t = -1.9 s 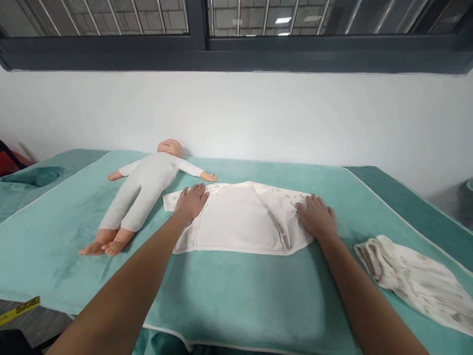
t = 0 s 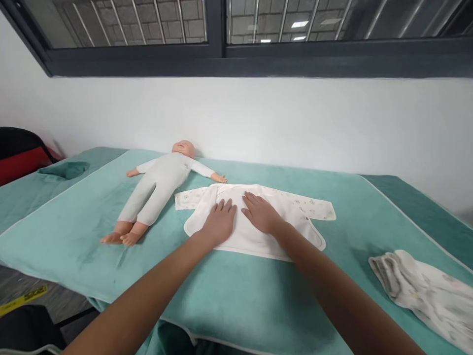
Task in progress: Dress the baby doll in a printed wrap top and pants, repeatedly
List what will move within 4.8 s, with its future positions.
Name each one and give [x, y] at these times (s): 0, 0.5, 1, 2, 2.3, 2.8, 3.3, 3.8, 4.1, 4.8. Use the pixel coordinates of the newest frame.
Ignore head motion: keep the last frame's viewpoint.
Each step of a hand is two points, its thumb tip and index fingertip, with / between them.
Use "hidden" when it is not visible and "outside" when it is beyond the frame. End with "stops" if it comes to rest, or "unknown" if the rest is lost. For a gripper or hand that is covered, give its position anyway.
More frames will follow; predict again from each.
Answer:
baby doll with white cloth body: [164, 177] [164, 177] [164, 177] [164, 177] [164, 177] [166, 174] [175, 171] [250, 201] [260, 216] [264, 220]
white printed wrap top: [251, 223] [251, 223] [251, 223] [251, 223] [251, 223] [251, 223] [251, 223] [251, 223] [251, 223] [234, 225]
left hand: [227, 221]/[236, 210] [196, 253]/[214, 245] [189, 250]/[197, 252] [170, 244]/[182, 236] [125, 207]/[131, 199] [147, 169]/[159, 173] [151, 168]/[164, 171] [225, 205]/[233, 193] [238, 215]/[246, 206] [216, 203]/[216, 196]
right hand: [243, 210]/[241, 198] [221, 204]/[224, 192] [209, 254]/[207, 229] [250, 270]/[256, 242] [178, 219]/[189, 200] [169, 161]/[184, 157] [180, 143]/[190, 152] [246, 163]/[249, 172] [254, 177]/[258, 182] [212, 186]/[220, 187]

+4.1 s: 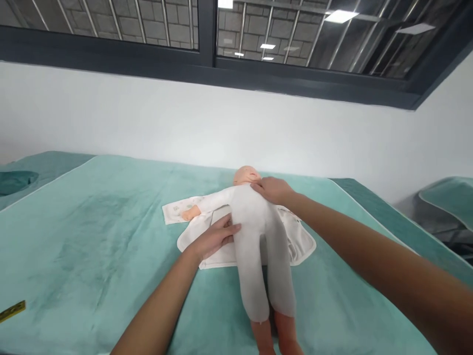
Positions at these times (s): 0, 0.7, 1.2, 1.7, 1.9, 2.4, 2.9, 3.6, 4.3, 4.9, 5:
baby doll with white cloth body: [259, 223] [262, 227] [266, 231] [265, 225] [262, 225] [242, 223] [241, 226] [241, 226] [241, 226] [237, 231] [230, 209]
white printed wrap top: [229, 242] [228, 232] [232, 230] [232, 230] [231, 230] [268, 236] [241, 224] [237, 222] [266, 236] stops
left hand: [242, 226]/[246, 215] [211, 213]/[211, 206] [194, 206]/[193, 205] [205, 203]/[203, 213] [208, 205]/[205, 213] [216, 197]/[212, 203] [238, 211]/[237, 210] [226, 268]/[231, 272] [166, 218]/[170, 206] [276, 204]/[283, 193] [278, 208]/[283, 202]
right hand: [250, 185]/[252, 190] [208, 196]/[215, 196] [213, 205]/[224, 203] [271, 182]/[269, 194] [283, 197]/[282, 208] [267, 215]/[265, 204] [262, 218]/[262, 209] [263, 217]/[264, 220] [264, 217]/[265, 220] [260, 226]/[253, 210] [260, 228]/[252, 216]

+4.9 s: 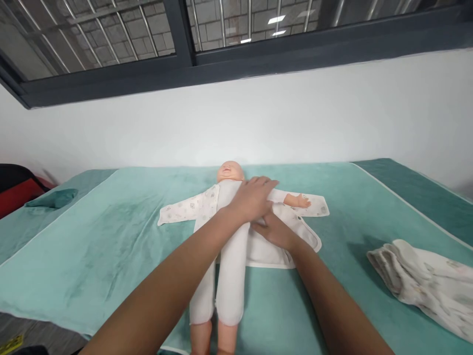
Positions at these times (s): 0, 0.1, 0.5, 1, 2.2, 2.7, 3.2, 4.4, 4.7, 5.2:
baby doll with white cloth body: [230, 231] [226, 209] [217, 231] [221, 207] [225, 237] [225, 237] [218, 243] [161, 296] stops
white printed wrap top: [251, 235] [251, 235] [249, 230] [254, 226] [228, 217] [223, 216] [219, 220] [178, 263] stops
white printed baby pants: [425, 282] [425, 282] [425, 282] [425, 282] [425, 282] [425, 282] [425, 282] [364, 299] [264, 303] [193, 296]
left hand: [266, 201]/[276, 188] [273, 205]/[280, 197] [261, 190]/[262, 185] [261, 200]/[261, 190] [215, 211]/[218, 204] [193, 230]/[197, 239] [199, 226]/[203, 215] [219, 234]/[215, 218] [226, 269]/[226, 232] [164, 234]/[155, 227]
right hand: [252, 226]/[246, 209] [252, 227]/[244, 215] [280, 207]/[285, 210] [303, 190]/[291, 196] [245, 252]/[248, 231] [245, 262]/[238, 261] [245, 230]/[246, 217] [341, 265]/[335, 259] [259, 257]/[261, 250] [202, 275]/[212, 237]

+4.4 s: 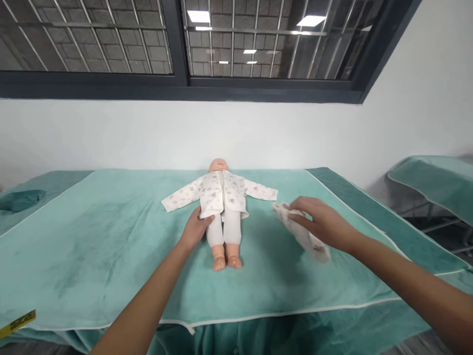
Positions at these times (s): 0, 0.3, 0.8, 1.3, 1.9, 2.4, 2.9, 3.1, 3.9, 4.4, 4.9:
white printed baby pants: [303, 233] [253, 229] [220, 217] [198, 216] [214, 256] [203, 238] [206, 265] [204, 266] [221, 283] [222, 320] [223, 290]
left hand: [214, 216]/[209, 207] [227, 226]/[225, 203] [195, 195]/[190, 191] [132, 147]/[135, 155] [209, 207]/[206, 200] [195, 198]/[191, 191] [191, 197]/[191, 195] [202, 209]/[206, 218] [219, 248]/[217, 255] [223, 298]/[227, 279] [232, 254]/[230, 247]
right hand: [292, 217]/[290, 218] [249, 209]/[249, 208] [224, 208]/[224, 196] [227, 130]/[230, 148] [214, 216]/[219, 220] [219, 215]/[226, 217] [207, 256]/[202, 245] [211, 220]/[206, 224] [225, 207]/[214, 214] [232, 287]/[227, 281] [247, 255]/[247, 258]

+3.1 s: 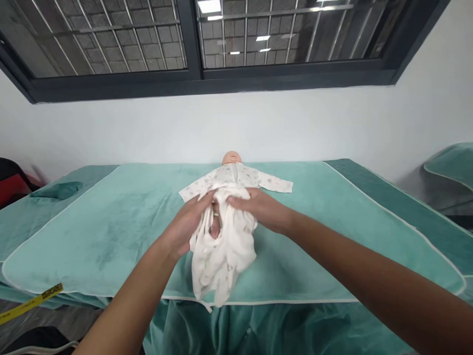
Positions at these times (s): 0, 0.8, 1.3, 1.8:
white printed baby pants: [224, 245] [238, 262] [239, 297] [238, 273]
left hand: [220, 195]/[223, 204] [236, 232]/[234, 238] [240, 277]/[243, 262] [248, 240]/[245, 234]
right hand: [229, 205]/[223, 209] [241, 194]/[230, 201] [248, 269]/[243, 265] [262, 243]/[262, 247]

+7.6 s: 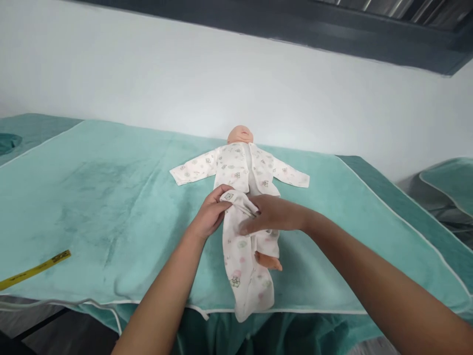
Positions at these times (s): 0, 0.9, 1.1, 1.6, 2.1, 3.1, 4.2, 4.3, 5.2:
white printed baby pants: [249, 248] [247, 234] [251, 225] [252, 226] [263, 232] [249, 264] [264, 258] [264, 259] [247, 230]
left hand: [236, 205]/[235, 196] [232, 196]/[238, 192] [239, 208]/[243, 196] [236, 199]/[242, 194] [254, 225]/[254, 218] [241, 277]/[238, 269] [248, 265]/[241, 255] [244, 265]/[237, 254] [212, 198]/[212, 191]
right hand: [245, 227]/[242, 219] [239, 207]/[234, 205] [238, 197]/[237, 197] [243, 215]/[235, 209] [255, 221]/[253, 215] [249, 239]/[258, 236] [260, 249]/[251, 237] [263, 250]/[252, 238] [249, 215]/[248, 205]

